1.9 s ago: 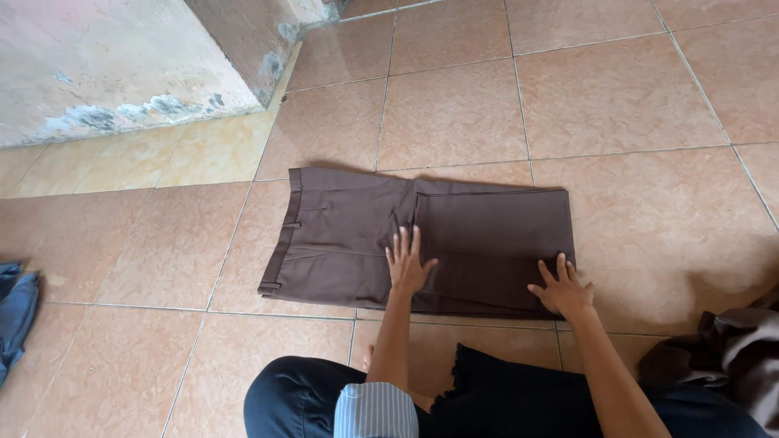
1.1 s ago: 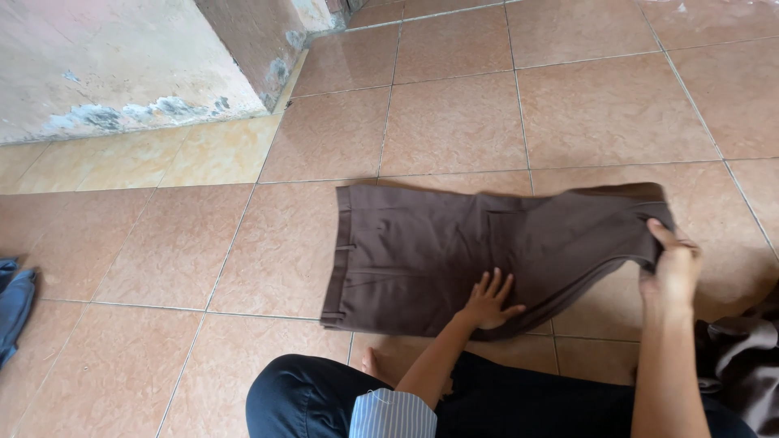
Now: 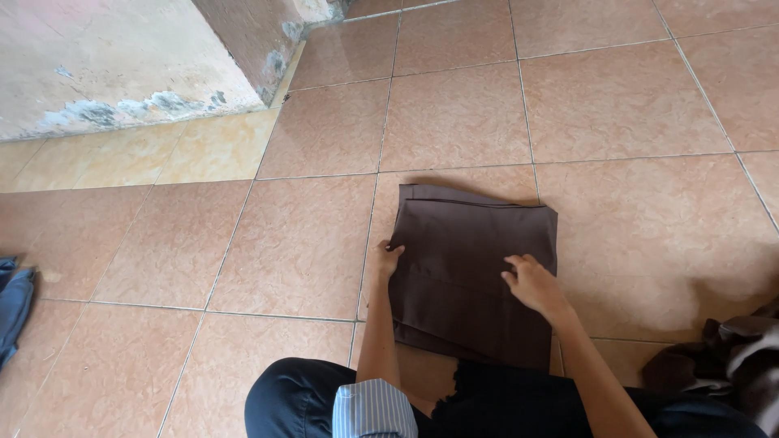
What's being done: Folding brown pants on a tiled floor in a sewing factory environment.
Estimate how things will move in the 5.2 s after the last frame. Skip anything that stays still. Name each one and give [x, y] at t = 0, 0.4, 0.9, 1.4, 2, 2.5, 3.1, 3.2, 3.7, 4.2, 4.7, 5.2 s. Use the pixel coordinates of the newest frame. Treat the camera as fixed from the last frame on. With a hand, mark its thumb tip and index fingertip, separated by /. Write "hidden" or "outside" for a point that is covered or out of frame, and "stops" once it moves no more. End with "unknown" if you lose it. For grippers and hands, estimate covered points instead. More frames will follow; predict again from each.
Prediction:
brown pants: [472, 270] [467, 268] [498, 236] [493, 244] [484, 276] [482, 274] [484, 282] [483, 279] [502, 310] [274, 308] [245, 308] outside
left hand: [402, 247]/[392, 242] [398, 248]/[374, 253] [431, 230]/[419, 216] [390, 249]/[386, 253] [432, 258]/[397, 235] [476, 271]/[467, 244] [422, 276]/[391, 280] [424, 274]/[397, 283] [449, 274]/[429, 260] [257, 250]/[240, 225] [213, 277]/[183, 259] [436, 307]/[453, 266]
right hand: [508, 276]/[507, 261] [539, 261]/[559, 262] [574, 224]/[580, 214] [586, 257]/[595, 251] [543, 261]/[567, 254] [478, 278]/[477, 252] [546, 287]/[580, 283] [545, 295]/[582, 293] [554, 330]/[578, 321] [353, 310]/[389, 292] [375, 361]/[372, 346] outside

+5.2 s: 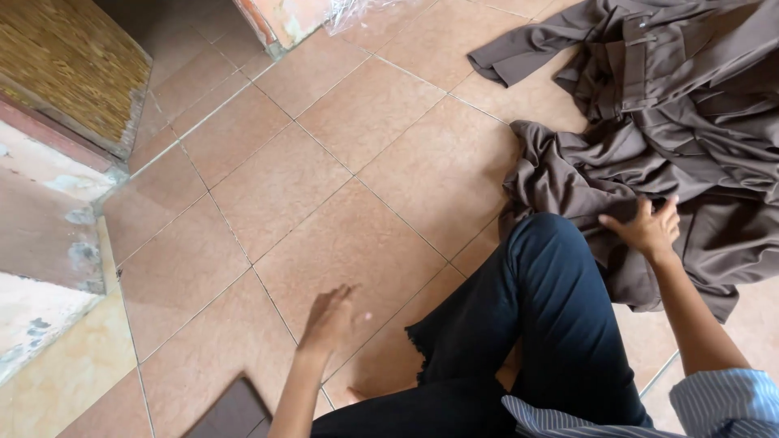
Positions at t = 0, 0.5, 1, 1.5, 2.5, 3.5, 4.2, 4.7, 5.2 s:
brown pants: [596, 201] [539, 186] [432, 285] [433, 295] [440, 295] [425, 268] [427, 273] [407, 283] [392, 282]
left hand: [367, 314]/[359, 281] [355, 317]/[337, 283] [330, 326]/[343, 300] [377, 353]/[351, 312] [415, 329]/[434, 312] [363, 286]/[360, 278] [377, 296]/[376, 281] [257, 282]/[248, 285] [216, 326]/[207, 324]
right hand: [601, 219]/[644, 197] [506, 112]/[510, 123] [379, 314]/[367, 301] [428, 279]/[427, 258] [412, 293]/[410, 283] [467, 198]/[465, 195] [423, 239]/[419, 233] [434, 262]/[422, 248] [431, 229]/[432, 233]

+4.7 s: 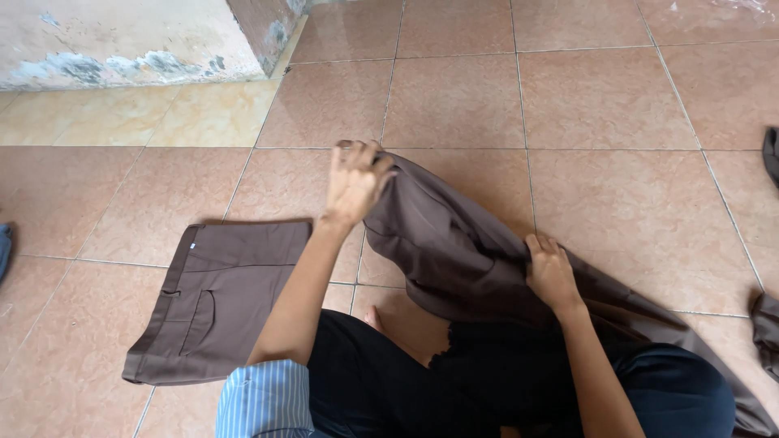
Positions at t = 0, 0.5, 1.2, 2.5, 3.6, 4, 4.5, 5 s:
brown pants: [493, 262] [481, 249] [499, 216] [500, 254] [524, 237] [529, 242] [542, 274] [547, 273]
left hand: [375, 151]/[366, 147] [316, 158]/[311, 151] [307, 150]/[303, 145] [311, 172]/[307, 168] [346, 190]/[340, 182] [357, 193]/[337, 183] [460, 232]/[447, 215] [466, 263]/[478, 222]
right hand: [526, 263]/[528, 242] [556, 235]/[555, 239] [683, 258]/[675, 241] [545, 252]/[546, 246] [725, 243]/[724, 242] [730, 253]/[720, 259] [524, 247]/[544, 224] [479, 250]/[492, 256]

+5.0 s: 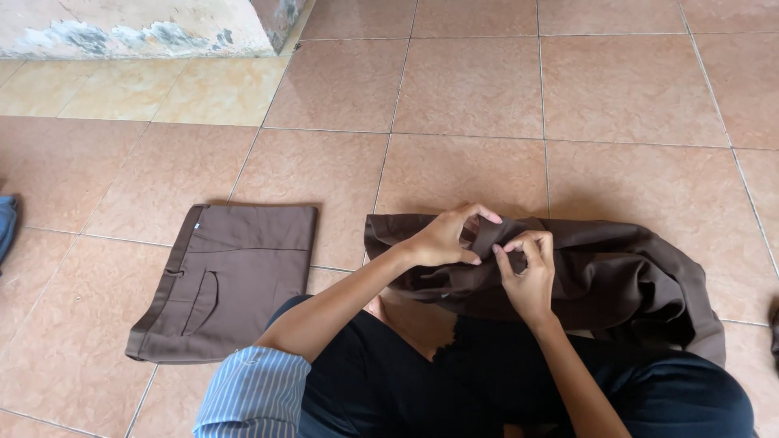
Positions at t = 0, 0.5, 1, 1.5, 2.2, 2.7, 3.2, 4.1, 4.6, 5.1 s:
brown pants: [566, 274] [558, 273] [561, 274] [571, 276] [571, 278] [567, 272] [558, 269] [462, 227] [530, 197] [512, 129]
left hand: [481, 260]/[495, 218] [454, 207]/[459, 184] [450, 207]/[449, 198] [480, 267]/[485, 222] [481, 258]/[483, 215] [471, 208]/[463, 191] [430, 197]/[441, 190] [236, 110]/[237, 94] [289, 123]/[290, 116] [256, 162]/[262, 143]
right hand: [495, 247]/[509, 253] [456, 343]/[444, 319] [461, 312]/[459, 305] [486, 264]/[503, 250] [485, 268]/[500, 252] [502, 263]/[509, 243] [521, 258]/[531, 245] [595, 264]/[602, 262] unknown

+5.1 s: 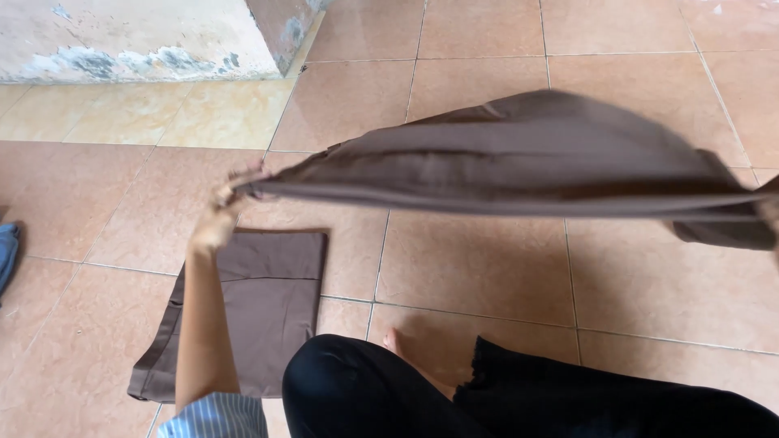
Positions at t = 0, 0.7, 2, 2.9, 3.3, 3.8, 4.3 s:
brown pants: [523, 158] [519, 235] [554, 242] [562, 252] [589, 227] [555, 258] [558, 257]
left hand: [262, 192]/[268, 173] [392, 235]/[388, 218] [461, 252]/[440, 225] [463, 243]/[458, 221] [461, 243]/[450, 217] stops
right hand: [730, 222]/[738, 235] [648, 266]/[694, 245] [774, 249]/outside outside outside outside outside

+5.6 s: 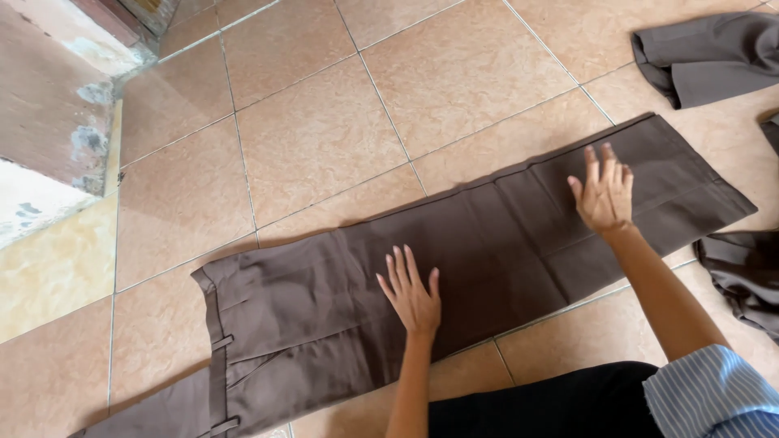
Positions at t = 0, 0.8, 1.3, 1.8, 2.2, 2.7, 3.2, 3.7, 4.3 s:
brown pants: [469, 268] [469, 268] [469, 268] [469, 268] [469, 268] [469, 268] [439, 273] [466, 246] [500, 242]
left hand: [435, 271]/[405, 250] [393, 323]/[371, 305] [294, 350]/[260, 351] [389, 337]/[357, 315] [268, 369]/[234, 387] [249, 406]/[216, 432] [226, 422]/outside [334, 315]/[315, 305] [413, 330]/[387, 295]
right hand: [570, 179]/[588, 150] [409, 336]/[400, 301] [423, 353]/[415, 322] [421, 355]/[414, 324] [420, 355]/[411, 323] [417, 355]/[409, 319] [421, 353]/[411, 317] [392, 332]/[384, 309] [395, 316]/[395, 286]

